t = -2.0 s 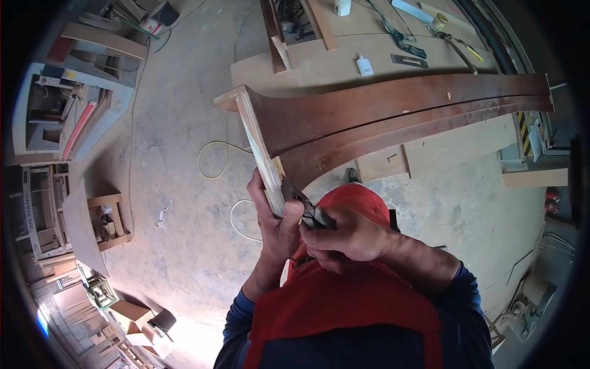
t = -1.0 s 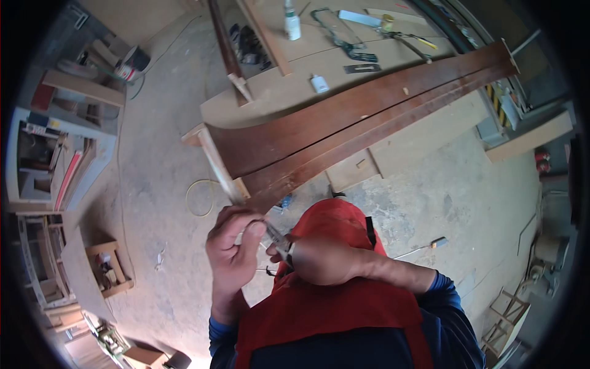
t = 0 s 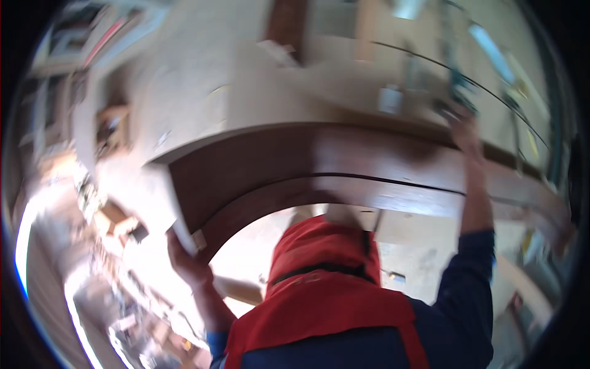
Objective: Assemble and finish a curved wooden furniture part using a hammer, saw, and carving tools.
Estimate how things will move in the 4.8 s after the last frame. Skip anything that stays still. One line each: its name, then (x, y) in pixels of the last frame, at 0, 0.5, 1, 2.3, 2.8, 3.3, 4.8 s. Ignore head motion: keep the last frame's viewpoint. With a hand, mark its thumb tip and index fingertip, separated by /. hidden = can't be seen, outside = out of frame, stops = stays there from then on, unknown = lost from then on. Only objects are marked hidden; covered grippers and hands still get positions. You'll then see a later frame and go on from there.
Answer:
long-nose pliers: (446, 110) (406, 67) stops
slotted metal plane blade: (453, 114) (458, 106) (272, 290) (152, 287) (158, 284) (164, 297) (156, 274)
claw hammer with wooden handle: (516, 134) (516, 134) (516, 134) (513, 110) (485, 150) (275, 309) (152, 329)
left hand: (183, 237)/(177, 222) (180, 258)/(188, 248) (278, 280)/(277, 276) (175, 239)/(180, 239) (183, 240)/(183, 245) (183, 249)/(183, 248) (179, 236)/(179, 236)
right hand: (451, 117)/(449, 106) (455, 118)/(457, 113) (287, 292)/(289, 286) (508, 126)/(507, 129) (474, 147)/(470, 157) (282, 255)/(298, 239) (171, 193)/(168, 179)

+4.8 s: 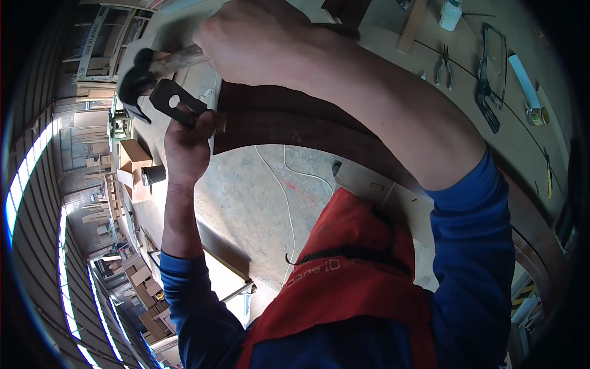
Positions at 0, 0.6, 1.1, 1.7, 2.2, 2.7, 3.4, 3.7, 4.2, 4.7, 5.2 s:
slotted metal plane blade: (181, 105) (183, 101) (185, 94) (161, 111) (173, 116) (185, 122) (183, 147) (211, 153) (188, 164) (159, 175) (208, 198)
claw hammer with wooden handle: (175, 65) (173, 67) (170, 44) (222, 79) (205, 72) (174, 92) (142, 156) (141, 137) (183, 91) (411, 91) (511, 146)
left hand: (208, 116)/(208, 115) (209, 115)/(209, 114) (210, 111)/(209, 110) (185, 123)/(187, 115) (208, 124)/(207, 117) (208, 126)/(208, 120) (207, 138)/(209, 131) (232, 143)/(235, 134) (205, 150)/(203, 137) (171, 167)/(167, 152) (215, 197)/(205, 181)
right hand: (230, 52)/(230, 47) (226, 55)/(230, 50) (246, 47)/(244, 42) (267, 82)/(280, 68) (252, 83)/(264, 65) (228, 67)/(233, 64) (195, 109)/(197, 104) (194, 91)/(188, 88) (247, 85)/(254, 64) (408, 115)/(417, 116) (507, 152)/(515, 156)

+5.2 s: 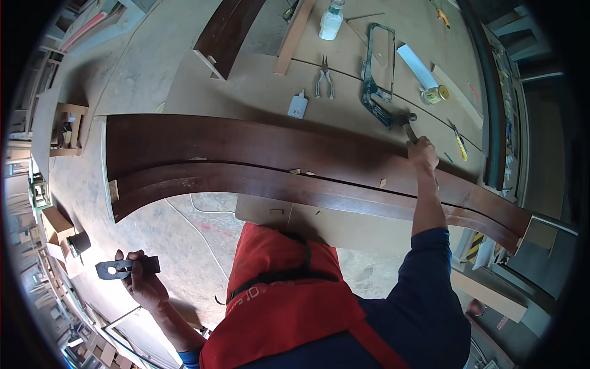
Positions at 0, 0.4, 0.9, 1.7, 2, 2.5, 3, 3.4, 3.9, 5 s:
long-nose pliers: (324, 77) (329, 72) (272, 125) (150, 230) (138, 217) (126, 212) (129, 209) (124, 219) (115, 229) (330, 263)
slotted metal plane blade: (128, 268) (140, 268) (120, 250) (115, 196) (112, 197) (113, 197) (117, 196) (115, 199) (112, 204) (99, 205)
claw hammer with wooden handle: (409, 132) (415, 145) stops
left hand: (133, 265)/(120, 251) (141, 261)/(132, 252) (122, 237)/(120, 229) (124, 206)/(130, 183) (121, 208)/(130, 184) (121, 210)/(130, 184) (125, 209)/(132, 182) (122, 211)/(133, 183) (119, 212)/(129, 184) (113, 207)/(114, 190)
right hand: (407, 137)/(416, 138) (321, 82)/(341, 72) (310, 119)/(294, 116) (156, 239)/(157, 220) (154, 232)/(157, 215) (145, 227)/(152, 219) (148, 226)/(153, 218) (132, 227)/(144, 227) (129, 248)/(137, 259) (327, 264)/(331, 264)

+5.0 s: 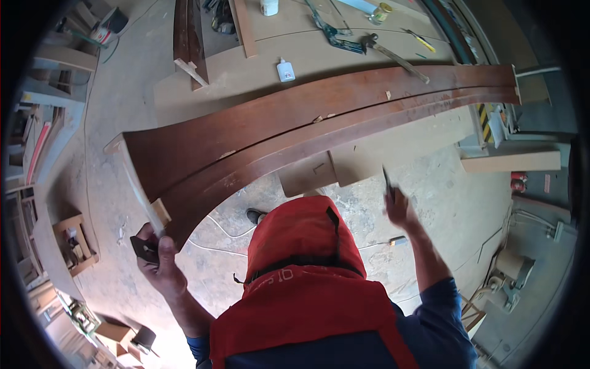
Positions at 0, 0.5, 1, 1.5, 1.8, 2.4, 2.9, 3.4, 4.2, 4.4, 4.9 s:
long-nose pliers: (389, 187) (324, 56) (322, 58) (322, 58) (322, 58) (322, 58) (322, 58) hidden hidden hidden hidden
slotted metal plane blade: (146, 249) (150, 245) (156, 234) (134, 285) (111, 242) (109, 222) (109, 223) (107, 216) (111, 216) stops
claw hammer with wooden handle: (393, 57) (393, 57) (382, 53) (405, 78) (385, 125) (378, 133) (335, 105) hidden hidden hidden hidden
left hand: (164, 240)/(156, 226) (161, 228)/(160, 234) (158, 231)/(159, 237) (116, 292)/(109, 267) (118, 231)/(102, 210) (122, 212)/(115, 193) (124, 213)/(119, 196) (124, 210)/(121, 193) (131, 210)/(129, 194) stops
right hand: (386, 193)/(389, 192) (334, 57)/(332, 44) (378, 54)/(384, 53) (399, 64)/(400, 68) (376, 104)/(384, 111) (369, 113)/(377, 122) (325, 110)/(331, 110) (88, 112)/(73, 103) (24, 142)/(27, 134) (54, 150)/(57, 143) (43, 153)/(45, 146)

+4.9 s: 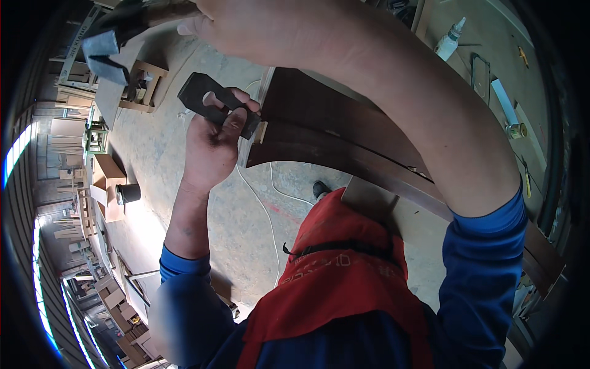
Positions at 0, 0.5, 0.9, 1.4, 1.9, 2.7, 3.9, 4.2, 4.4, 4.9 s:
slotted metal plane blade: (219, 105) (220, 109) (223, 105) (230, 114) (199, 168) (205, 164) hidden hidden (204, 149) (215, 151)
claw hammer with wooden handle: (143, 20) (188, 72) (164, 41) (191, 85) (278, 43) (222, 94) (114, 234) (141, 199) (127, 176) (134, 162)
left hand: (239, 113)/(248, 103) (242, 115)/(249, 106) (245, 109)/(254, 103) (255, 119)/(261, 108) (207, 161)/(205, 142) (224, 151)/(223, 135) (253, 146)/(243, 133) (244, 138)/(245, 133) (242, 129)/(247, 131) (246, 128)/(250, 128)
right hand: (220, 18)/(223, 15) (224, 31)/(229, 32) (221, 34)/(222, 33) (242, 51)/(240, 46) (322, 29)/(330, 27) (262, 72)/(251, 57) (141, 128)/(121, 121) (154, 118)/(137, 108) (186, 103)/(169, 93) (189, 100)/(178, 88)

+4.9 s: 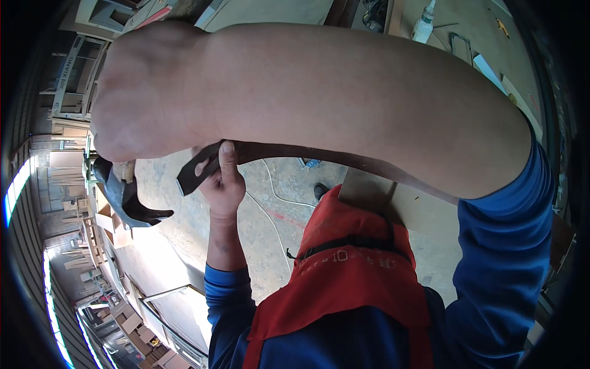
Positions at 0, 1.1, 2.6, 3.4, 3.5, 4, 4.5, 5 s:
slotted metal plane blade: (201, 167) (195, 153) (188, 169) (153, 122) (152, 139) (178, 153) (216, 128) (230, 125)
claw hammer with wooden handle: (124, 184) (166, 171) (417, 57) (437, 153) (437, 154) (427, 161) (437, 162) (438, 161)
left hand: (227, 141)/(231, 141) (228, 132)/(234, 140) (219, 165)/(210, 158) (170, 124)/(168, 137) (167, 133)/(169, 146) (160, 140)/(178, 120) (234, 136)/(225, 140) (244, 126)/(229, 136)
right hand: (166, 123)/(155, 113) (153, 108)/(157, 103) (401, 70)/(404, 61) (422, 146)/(426, 153) (422, 147)/(427, 154) (410, 155)/(415, 158) (423, 157)/(426, 158) (428, 155)/(429, 156)

